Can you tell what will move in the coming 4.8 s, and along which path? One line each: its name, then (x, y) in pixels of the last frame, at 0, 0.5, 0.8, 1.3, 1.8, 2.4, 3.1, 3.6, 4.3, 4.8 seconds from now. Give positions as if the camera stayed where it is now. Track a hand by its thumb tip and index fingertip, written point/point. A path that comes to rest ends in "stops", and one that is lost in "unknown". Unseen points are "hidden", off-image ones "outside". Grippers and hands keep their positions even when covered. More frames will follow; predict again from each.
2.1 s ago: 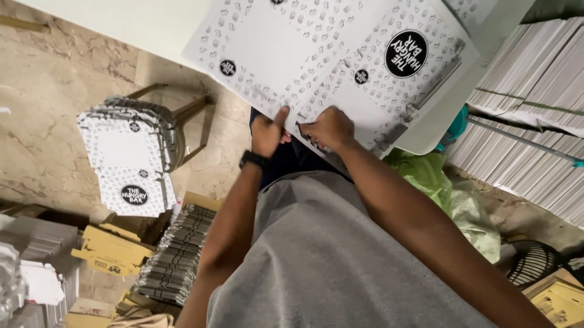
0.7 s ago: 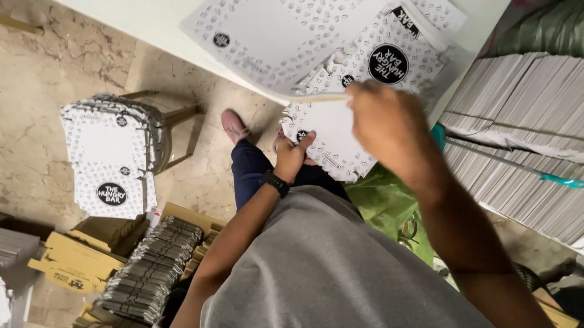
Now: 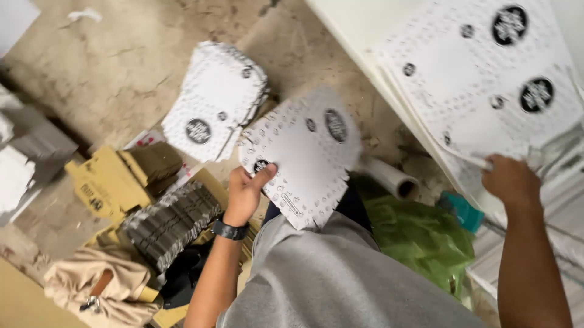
printed die-cut box blanks: (301, 155) (166, 130) (183, 100) (213, 109) stops
white die-cut cardboard frame sheets: (488, 87) (478, 85) (478, 85) (478, 85) (486, 83) (484, 86) (478, 87) (486, 87) (484, 81) (497, 72)
printed die-cut box blanks: (456, 50) (457, 49) (457, 49) (457, 49) (463, 49) (453, 56) (454, 61) (460, 58) (459, 55) (470, 45)
left hand: (275, 166)/(248, 194) (117, 154)/(114, 161) (235, 68)/(228, 65) (342, 128)/(342, 127) (381, 71)/(385, 34) (363, 82)/(372, 59) (398, 99)/(389, 105) (411, 92)/(399, 103) (404, 90)/(387, 98) (424, 105)/(410, 106)
right hand: (485, 172)/(487, 162) (324, 189)/(329, 188) (314, 193)/(326, 191) (323, 180)/(331, 190) (427, 143)/(445, 124) (429, 141)/(438, 128) (443, 122)/(447, 116) (417, 99)/(427, 110) (419, 87)/(428, 96) (422, 82)/(432, 92)

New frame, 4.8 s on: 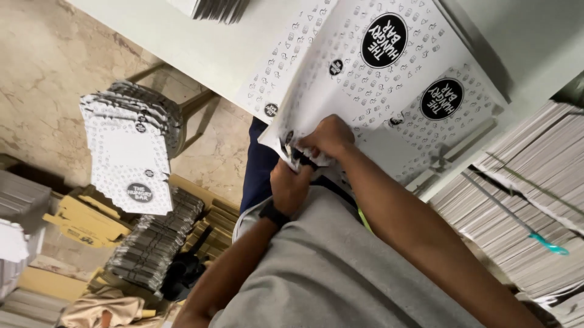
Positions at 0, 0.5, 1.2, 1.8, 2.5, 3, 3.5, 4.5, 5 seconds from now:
left hand: (307, 164)/(296, 164) (295, 145)/(288, 157) (299, 87)/(283, 83) (299, 78)/(287, 78) (294, 83)/(275, 83) (283, 94)/(266, 96) (279, 103)/(270, 100) (273, 129)/(261, 133) (279, 117)/(270, 129)
right hand: (297, 143)/(312, 148) (319, 123)/(326, 137) (309, 111)/(306, 121) (283, 94)/(289, 109) (284, 100)/(284, 110) (268, 116)/(279, 129) (275, 114)/(280, 128) (268, 122)/(286, 139) (275, 122)/(291, 127)

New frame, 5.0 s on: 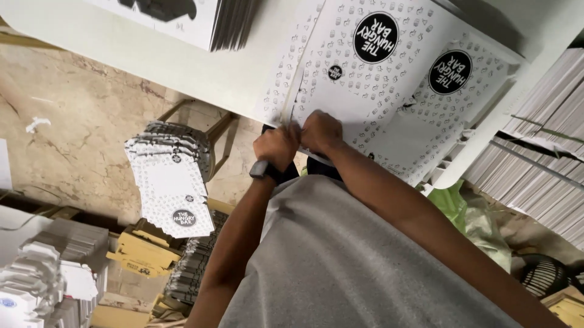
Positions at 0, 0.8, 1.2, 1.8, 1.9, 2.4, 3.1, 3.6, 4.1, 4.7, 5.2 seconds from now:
white die-cut cardboard frame sheets: (397, 91) (404, 89) (400, 89) (407, 103) (410, 103) (409, 98) (404, 102) (411, 96) (409, 98) (413, 108) (396, 108)
printed die-cut box blanks: (353, 77) (355, 74) (354, 79) (352, 98) (353, 97) (353, 91) (355, 92) (359, 88) (367, 86) (385, 99) (362, 99)
left hand: (295, 128)/(289, 140) (287, 94)/(272, 83) (349, 22)/(327, 6) (351, 16)/(332, 12) (352, 18)/(334, 20) (358, 12)/(345, 21) (336, 28)/(337, 56) (336, 28)/(328, 65) (368, 47)/(352, 56) (367, 52)/(368, 33) (413, 70)/(383, 18)
right hand: (292, 133)/(308, 135) (321, 115)/(322, 116) (397, 92)/(417, 87) (333, 45)/(338, 59) (341, 55)/(340, 60) (353, 21)/(343, 55) (314, 78)/(324, 93) (319, 83)/(326, 95) (325, 102)/(332, 87) (422, 54)/(425, 59) (418, 66)/(420, 65)

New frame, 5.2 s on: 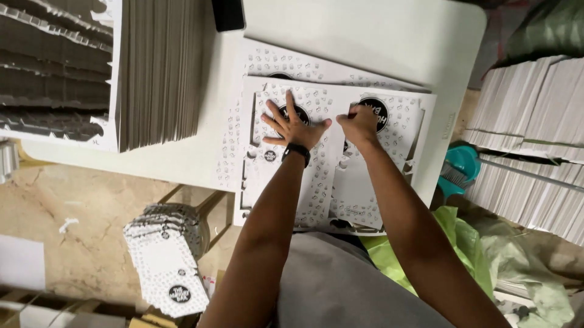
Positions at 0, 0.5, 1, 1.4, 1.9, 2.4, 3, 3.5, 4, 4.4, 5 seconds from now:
white die-cut cardboard frame sheets: (336, 155) (334, 159) (337, 154) (342, 151) (366, 169) (333, 157) (327, 151) (324, 159) (327, 162) (333, 165) (332, 165)
left hand: (329, 123)/(288, 92) (323, 127)/(285, 90) (326, 161)/(308, 109) (329, 163)/(306, 112) (326, 157)/(317, 116) (316, 220)/(320, 166) (310, 221)/(317, 165) (313, 223)/(314, 166) (315, 224)/(315, 170) (301, 213)/(317, 171) (299, 211)/(317, 173)
right hand: (340, 118)/(345, 116) (334, 125)/(342, 130) (345, 109)/(328, 120) (359, 135)/(338, 160) (391, 158)/(357, 163) (341, 224)/(320, 232) (325, 217)/(311, 227) (321, 220)/(310, 227) (320, 218)/(311, 227) (318, 218)/(308, 234) (311, 220)/(322, 226)

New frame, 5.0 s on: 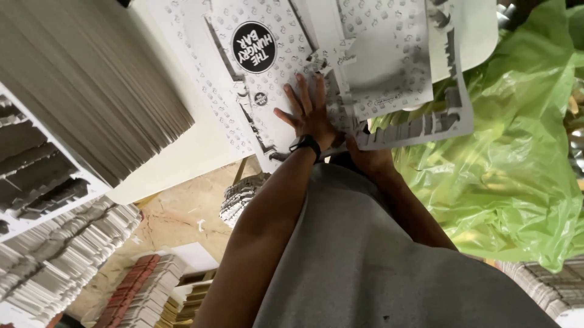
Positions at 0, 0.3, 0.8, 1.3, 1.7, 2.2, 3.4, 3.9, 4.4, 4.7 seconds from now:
white die-cut cardboard frame sheets: (333, 55) (339, 48) (337, 41) (344, 39) (338, 47) (340, 46) (340, 40) (340, 42) (335, 34) (338, 42)
printed die-cut box blanks: (281, 89) (286, 82) (281, 78) (285, 74) stops
left hand: (325, 130)/(317, 77) (330, 128)/(323, 74) (345, 138)/(319, 74) (276, 104)/(280, 97) (249, 118)/(224, 98) (236, 126)/(224, 107) (264, 108)/(236, 68) (258, 108)/(241, 72) (239, 91)/(230, 60) (228, 104)/(228, 70)
right hand: (343, 131)/(360, 130) (344, 135)/(371, 113) (371, 153)/(370, 137) (368, 120)/(368, 133) (408, 107)/(423, 101) outside outside outside outside outside

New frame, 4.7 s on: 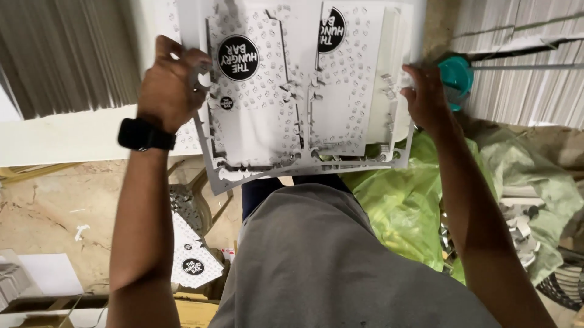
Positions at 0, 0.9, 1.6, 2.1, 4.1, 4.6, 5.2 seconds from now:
white die-cut cardboard frame sheets: (304, 87) (303, 92) (304, 91) (300, 91) outside outside outside
left hand: (197, 95)/(209, 67) (211, 114)/(208, 86) (208, 115)/(214, 90) (209, 117)/(213, 97) unknown
right hand: (405, 91)/(405, 68) (390, 104)/(390, 82) (387, 102)/(388, 80) (391, 107)/(387, 85) outside outside outside

